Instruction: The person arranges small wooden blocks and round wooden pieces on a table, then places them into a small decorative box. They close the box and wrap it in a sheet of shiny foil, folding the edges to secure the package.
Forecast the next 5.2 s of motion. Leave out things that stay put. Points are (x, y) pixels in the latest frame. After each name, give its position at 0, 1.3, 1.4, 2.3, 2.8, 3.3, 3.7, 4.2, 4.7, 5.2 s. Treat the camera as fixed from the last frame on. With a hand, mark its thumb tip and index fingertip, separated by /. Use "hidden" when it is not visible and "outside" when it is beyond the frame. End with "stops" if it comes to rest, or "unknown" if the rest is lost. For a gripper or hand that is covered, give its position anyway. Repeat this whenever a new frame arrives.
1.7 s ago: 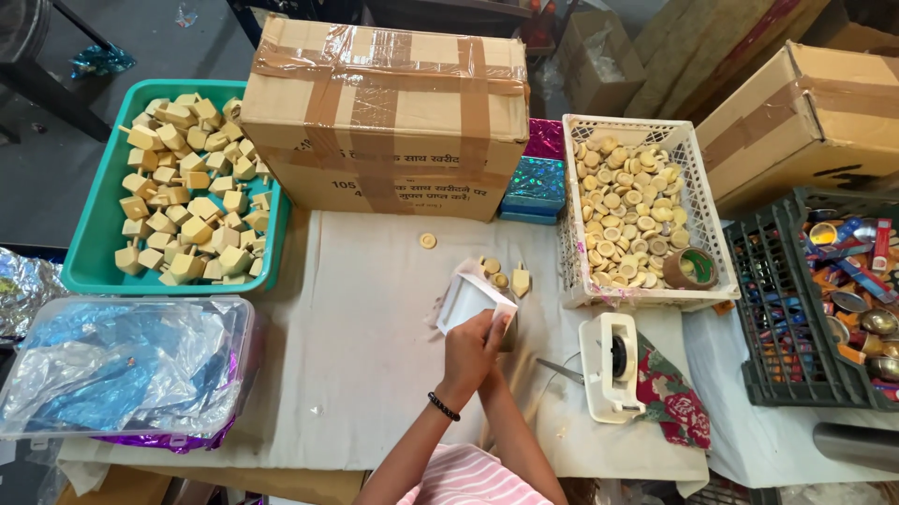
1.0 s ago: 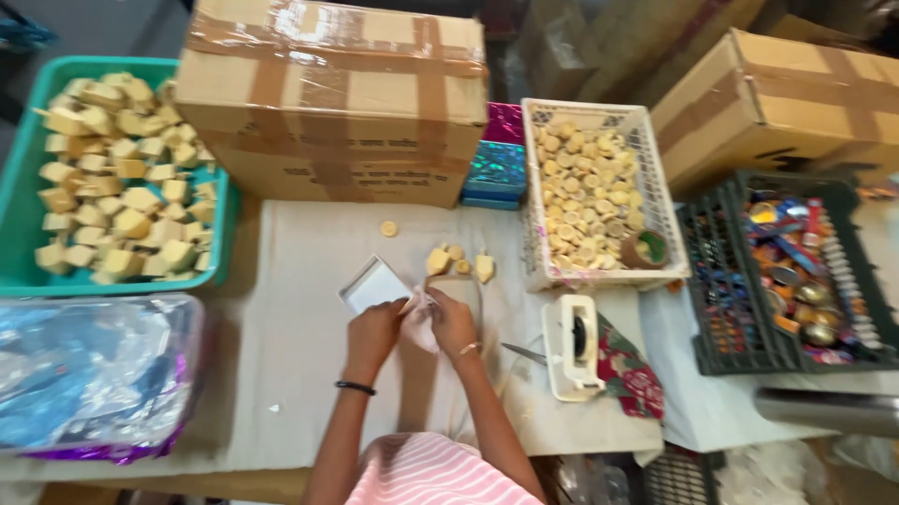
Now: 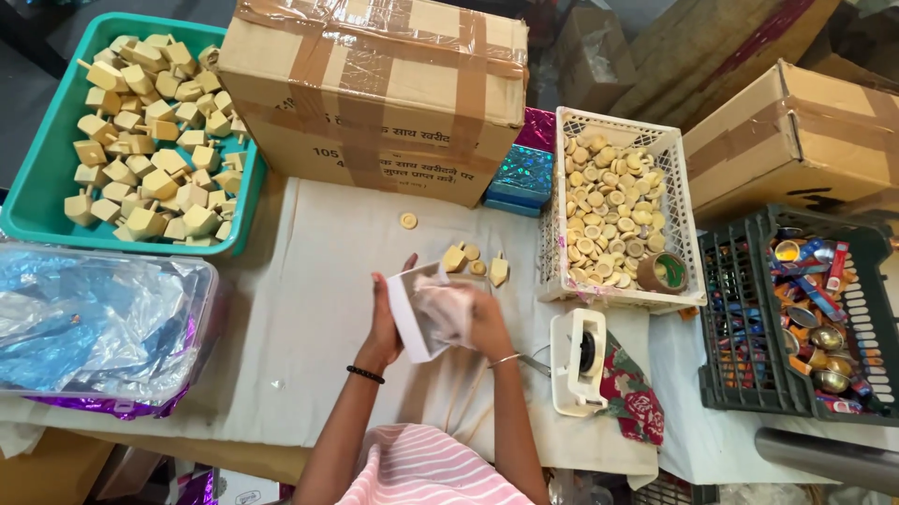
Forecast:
white box base: (419, 311) (409, 297) (407, 300) (431, 313) (435, 325) (430, 318) (458, 282) (359, 223) stops
decorative floral box lid: (474, 294) (474, 294) (474, 294) (474, 294) (474, 294) (474, 294) (474, 294) (474, 294) (455, 293) (489, 230)
pale pink cloth: (447, 309) (421, 311) (419, 313) (432, 308) (441, 306) (453, 321) (462, 331) (603, 323) (565, 326) (418, 302)
left hand: (370, 275)/(415, 255) (397, 283)/(399, 248) (392, 284)/(394, 247) (411, 268)/(440, 275) (431, 278)/(447, 281) (428, 280)/(431, 276) (463, 280)/(462, 238) (326, 254)/(328, 251) (422, 297)/(420, 287) (397, 262)/(438, 271)
right hand: (449, 305)/(447, 291) (438, 322)/(431, 318) (436, 324)/(426, 314) (423, 323)/(425, 315) (436, 306)/(440, 294) (441, 295)/(441, 298) (449, 313)/(439, 293) (586, 292)/(584, 301) (580, 289)/(561, 294) (422, 293)/(427, 283)

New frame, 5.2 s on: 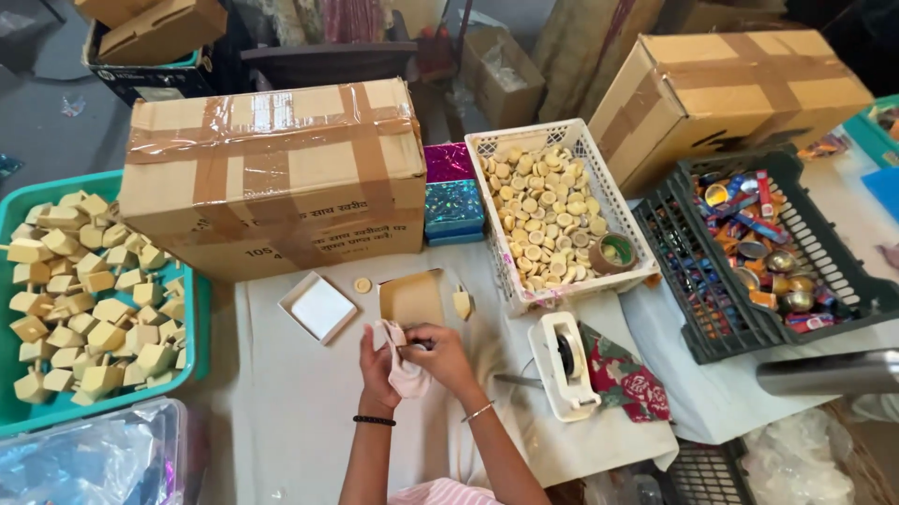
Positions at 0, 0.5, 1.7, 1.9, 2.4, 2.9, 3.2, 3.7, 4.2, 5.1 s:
decorative floral box lid: (412, 302) (390, 337) (399, 353) (383, 359) (388, 347) (381, 350) (392, 343) (383, 349) (392, 355) (361, 364)
pale pink cloth: (402, 362) (404, 372) (444, 350) (465, 323) (349, 362) (370, 323) (342, 344) (328, 335) (405, 317) (489, 369)
left hand: (370, 329)/(413, 325) (373, 346)/(413, 328) (419, 380)/(399, 332) (417, 403)/(380, 348) (388, 397)/(362, 362) (398, 393)/(363, 354) (385, 394)/(365, 360) (399, 390)/(359, 366) (404, 394)/(369, 364) (383, 391)/(327, 384)
right hand: (403, 352)/(405, 340) (424, 346)/(420, 331) (468, 347)/(463, 339) (481, 323)/(470, 313) (381, 397)/(376, 365) (399, 365)/(397, 340) (374, 405)/(369, 369) (367, 355)/(354, 347) (433, 344)/(431, 331) (492, 365)/(489, 365)

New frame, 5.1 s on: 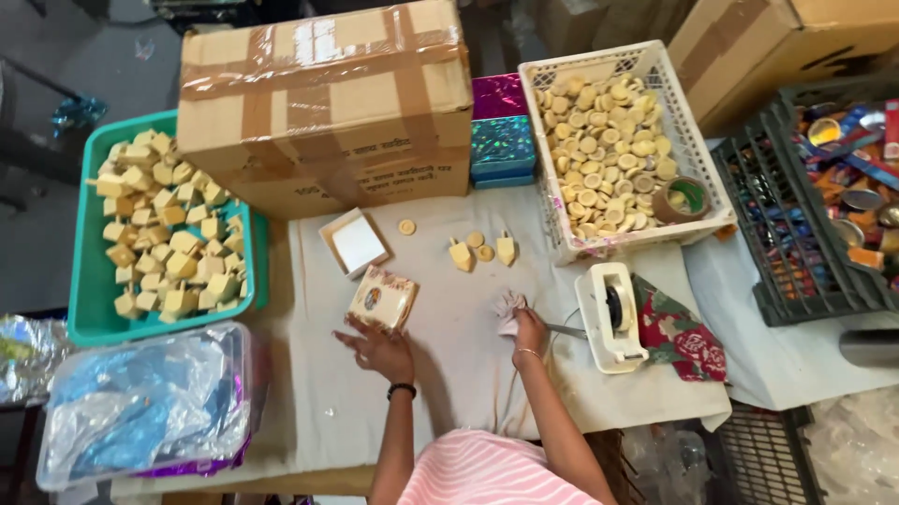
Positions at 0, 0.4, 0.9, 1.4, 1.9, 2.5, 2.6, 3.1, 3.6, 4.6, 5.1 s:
white box base: (355, 241) (355, 241) (355, 241) (390, 281) (428, 316) (417, 317) (423, 316) (434, 312) stops
decorative floral box lid: (384, 299) (372, 299) (325, 347) (305, 351) stops
pale pink cloth: (507, 310) (505, 298) (540, 305) (529, 284) stops
wooden spinning top block: (459, 254) (459, 254) (459, 254) (455, 253) (459, 248) (434, 303) (434, 314) (441, 328) (435, 308) (432, 287) (438, 290)
wooden spinning top block: (506, 250) (506, 250) (506, 250) (501, 249) (492, 242) (447, 296) (447, 296) (465, 297) (475, 291) (448, 321) (448, 329)
left hand: (404, 325)/(350, 316) (456, 281)/(438, 248) (363, 311)/(362, 293) (413, 311)/(419, 303) (449, 348)/(459, 345) (403, 307)/(417, 292) (418, 313)/(430, 303) (445, 345)/(442, 317) (433, 321)/(433, 300) (428, 299)/(423, 272) (435, 303)/(432, 280)
right hand: (514, 307)/(510, 307) (515, 298)/(512, 299) (539, 307)/(549, 299) (454, 266)/(480, 249) (458, 260)/(478, 248) (453, 309)/(463, 298) (450, 311)/(461, 296) (468, 307)/(481, 294) (477, 302)/(488, 289) (462, 327)/(457, 305) (451, 345)/(444, 320)

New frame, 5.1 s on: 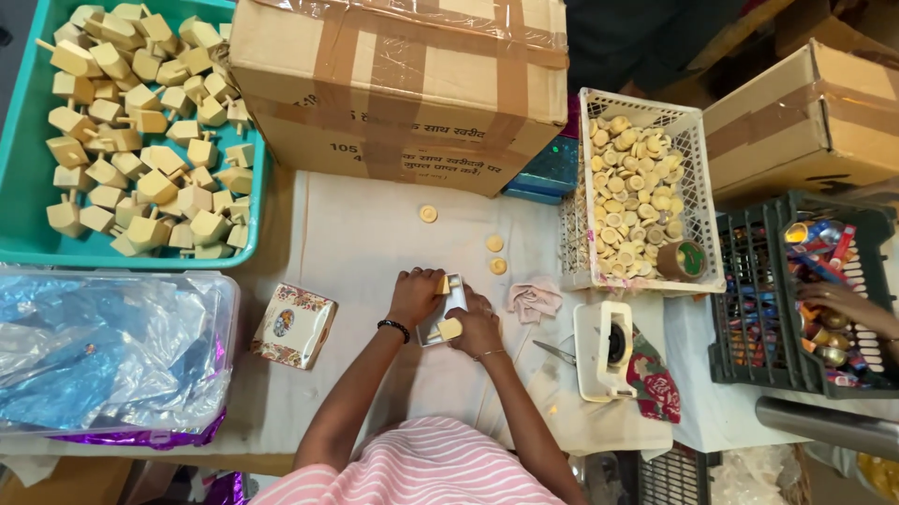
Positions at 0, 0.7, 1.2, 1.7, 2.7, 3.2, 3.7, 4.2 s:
white box base: (441, 310) (441, 303) (444, 290) stops
wooden spinning top block: (449, 328) (443, 327) (448, 310) stops
round wooden disc: (427, 213) (427, 213) (427, 213) (435, 205) (434, 260) (433, 290) stops
round wooden disc: (494, 243) (494, 243) (494, 243) (494, 243) (494, 243) (475, 285) (444, 290) (444, 290)
round wooden disc: (497, 265) (497, 265) (497, 265) (493, 232) (452, 294) stops
left hand: (440, 298)/(441, 274) (440, 290)/(446, 271) (455, 281)/(450, 255) (430, 220)/(435, 207) (424, 291)/(427, 290) (411, 299)/(404, 279) (409, 309)/(423, 290) (421, 301)/(423, 292)
right hand: (449, 345)/(446, 318) (441, 327)/(447, 315) (495, 282)/(499, 274) (485, 241)/(493, 225) (471, 287)/(469, 279) (466, 285)/(483, 269) (474, 290)/(465, 283) (469, 300)/(460, 297)

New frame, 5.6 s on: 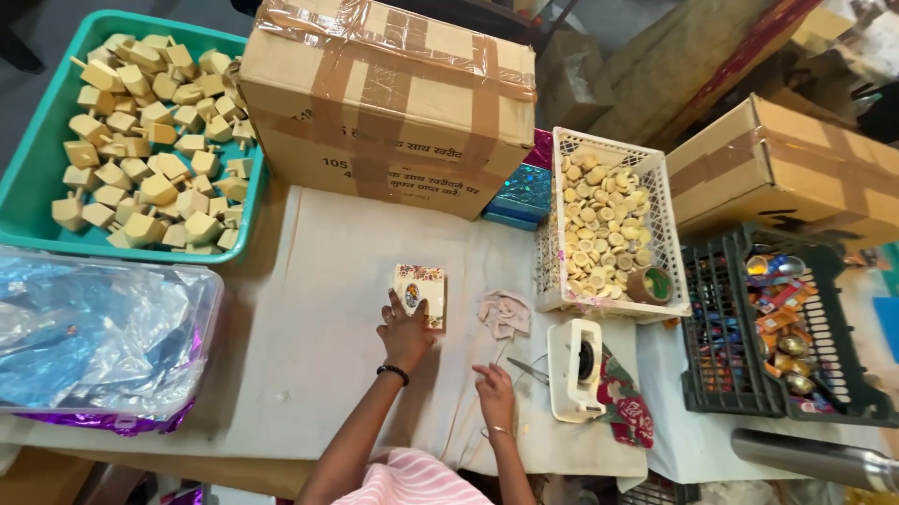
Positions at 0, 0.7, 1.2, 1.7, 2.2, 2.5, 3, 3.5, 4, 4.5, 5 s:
decorative floral box lid: (419, 296) (408, 291) (402, 292) (409, 290) (413, 286) (415, 278) (414, 294) (405, 298) (410, 297) (411, 293) (398, 301)
pale pink cloth: (503, 314) (503, 314) (503, 314) (503, 314) (503, 314) (503, 314) (504, 307) (427, 291) (384, 302) (378, 276) (401, 264)
left hand: (433, 338)/(424, 300) (437, 319)/(426, 285) (431, 321)/(419, 282) (436, 322)/(426, 282) (441, 314)/(428, 277) (441, 310)/(422, 270) (419, 335)/(399, 282) (402, 338)/(372, 280) (398, 337)/(364, 284) (397, 337)/(362, 286) (405, 336)/(364, 283)
right hand: (479, 381)/(477, 367) (492, 345)/(488, 335) (552, 255)/(550, 232) (579, 172)/(578, 155) (556, 206)/(556, 193) (568, 236)/(566, 224) (502, 354)/(503, 323) (427, 315)/(424, 308) (400, 332)/(392, 321) (375, 322)/(376, 289) (393, 304)/(406, 274)

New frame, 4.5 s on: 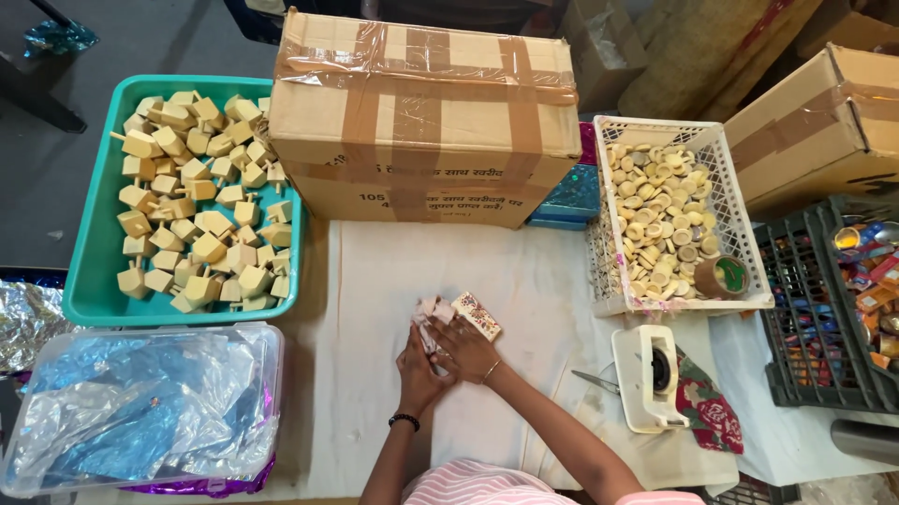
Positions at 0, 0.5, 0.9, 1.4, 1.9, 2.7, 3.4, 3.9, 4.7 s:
decorative floral box lid: (462, 323) (451, 334) (457, 331) (457, 331) (464, 327) (460, 331) (460, 325) (454, 341) (461, 337)
pale pink cloth: (433, 320) (453, 300) (471, 312) (464, 336) (430, 334) (475, 300) (406, 342) (443, 314) (499, 337)
left hand: (454, 371)/(412, 322) (463, 370)/(415, 321) (460, 366)/(414, 321) (464, 366)/(422, 323) (440, 358)/(415, 327) (467, 369)/(419, 323) (457, 368)/(429, 352) (464, 371)/(417, 331) (470, 375)/(419, 334)
right hand: (432, 360)/(427, 325) (446, 336)/(454, 303) (460, 351)/(477, 322) (481, 320)/(475, 311) (427, 364)/(430, 337) (479, 311)/(479, 296) (411, 343)/(402, 337) (452, 317)/(444, 317) (495, 339)/(510, 325)

